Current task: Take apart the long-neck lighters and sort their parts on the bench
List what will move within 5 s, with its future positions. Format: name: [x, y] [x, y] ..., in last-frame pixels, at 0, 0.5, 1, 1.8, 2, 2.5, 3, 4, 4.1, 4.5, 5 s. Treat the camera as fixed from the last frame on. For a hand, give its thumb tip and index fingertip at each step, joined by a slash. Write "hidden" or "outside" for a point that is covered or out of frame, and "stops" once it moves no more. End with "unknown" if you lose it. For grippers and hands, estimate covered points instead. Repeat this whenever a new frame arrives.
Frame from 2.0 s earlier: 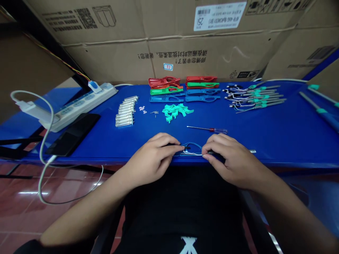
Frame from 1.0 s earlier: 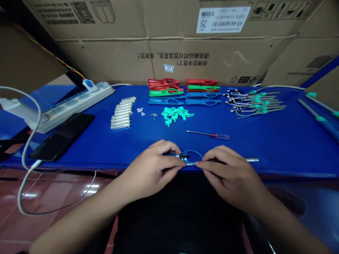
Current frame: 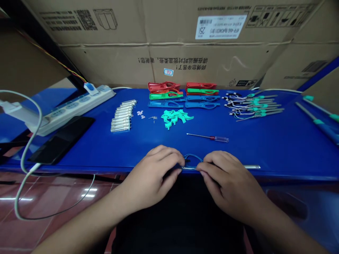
opened blue long-neck lighter: [194, 164] [190, 163] [189, 162] [187, 163] [187, 162] [193, 164] [195, 158] [196, 158] [196, 158] [193, 159] [193, 159]
green plastic trigger: [190, 118] [190, 118] [190, 118] [190, 118] [190, 118] [190, 118] [190, 118] [189, 116] [191, 116] [192, 155] [191, 156]
left hand: [177, 171]/[186, 170] [177, 171]/[187, 171] [178, 171]/[184, 168] [178, 171]/[182, 173] [178, 171]/[183, 173] [179, 170]/[183, 172] [181, 165]/[185, 162] [173, 149]/[175, 140] [173, 150]/[176, 139] [180, 164]/[185, 159] [181, 165]/[184, 163]
right hand: [205, 172]/[197, 170] [198, 172]/[193, 172] [197, 170]/[193, 173] [195, 173]/[189, 174] [195, 172]/[189, 172] [207, 172]/[201, 171] [208, 164]/[204, 158] [191, 119]/[192, 119] [194, 118]/[195, 119] [201, 157]/[194, 158] [200, 159]/[194, 161]

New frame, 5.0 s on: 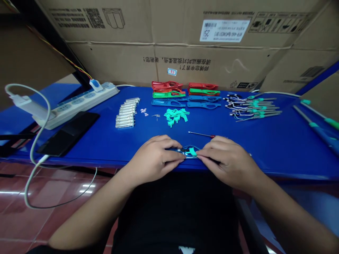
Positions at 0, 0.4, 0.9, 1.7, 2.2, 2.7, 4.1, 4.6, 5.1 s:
left hand: [183, 160]/[186, 159] [183, 160]/[187, 160] [183, 160]/[187, 159] [181, 160]/[186, 160] [175, 162]/[185, 158] [175, 164]/[185, 158] stops

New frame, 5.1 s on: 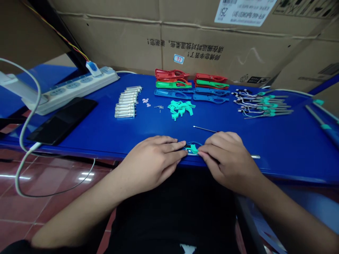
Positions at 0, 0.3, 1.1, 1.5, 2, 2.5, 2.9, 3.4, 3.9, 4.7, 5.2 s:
white lighter fuel tank: [124, 114] [124, 114] [124, 114] [124, 114] [124, 114] [124, 114] [124, 114] [124, 114] [124, 114] [126, 124] [128, 124]
left hand: [178, 161]/[190, 154] [179, 160]/[190, 154] [181, 158]/[190, 155] [180, 158]/[190, 156] [177, 156]/[182, 146] [179, 154]/[183, 150] [184, 155]/[187, 151] [183, 152]/[185, 153] [185, 153]/[187, 154] [133, 127]/[135, 123] [143, 109]/[146, 111]
right hand: [202, 152]/[200, 155] [202, 152]/[201, 154] [201, 153]/[202, 159] [201, 155]/[204, 162] [200, 152]/[196, 157] [200, 148]/[197, 149] [198, 151]/[196, 154] [197, 152]/[196, 154] [191, 152]/[187, 154] [191, 147]/[189, 148] [198, 138]/[195, 140]

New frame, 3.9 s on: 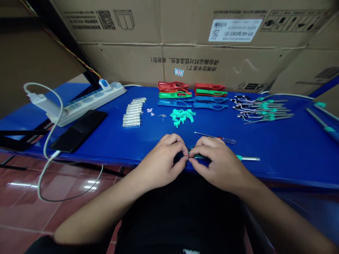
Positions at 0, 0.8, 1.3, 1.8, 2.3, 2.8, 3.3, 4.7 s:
opened blue long-neck lighter: [192, 155] [191, 154] [192, 154] [202, 155] stops
white lighter fuel tank: [131, 124] [134, 133] [136, 133] [136, 133] [136, 133] [136, 133] [149, 161] [175, 195]
small pale pink plastic lever: hidden hidden [150, 110] [164, 135] [193, 185] [192, 186] [190, 179] [182, 195]
left hand: [187, 158]/[189, 159] [140, 135]/[141, 131] [148, 118]/[151, 120] [167, 137]/[166, 141] [194, 183]/[189, 189] [162, 151]/[161, 148] [161, 165]/[157, 157] [185, 205]/[180, 198]
right hand: [193, 158]/[190, 159] [192, 153]/[191, 154] [198, 144]/[196, 146] [212, 165]/[211, 162] [202, 193]/[194, 188] [203, 186]/[192, 186] [198, 180]/[191, 181] [192, 195]/[186, 197]

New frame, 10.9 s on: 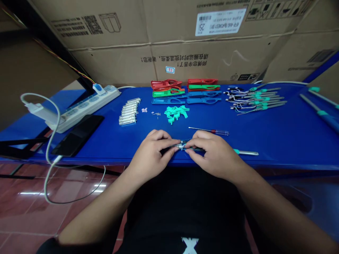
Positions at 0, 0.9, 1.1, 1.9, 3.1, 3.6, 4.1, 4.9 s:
opened blue long-neck lighter: [193, 147] [190, 145] [190, 144] [190, 143] [190, 144] [189, 143] [190, 143] [187, 140]
left hand: [177, 148]/[183, 143] [178, 146]/[178, 142] [178, 145]/[178, 142] [177, 144]/[178, 142] [175, 145]/[177, 141] [174, 142]/[175, 140] stops
right hand: [189, 149]/[184, 149] [190, 148]/[183, 143] [189, 148]/[182, 143] [189, 151]/[184, 144] [188, 148]/[180, 141] [190, 149]/[182, 143] [187, 143]/[181, 143] [185, 140]/[183, 143]

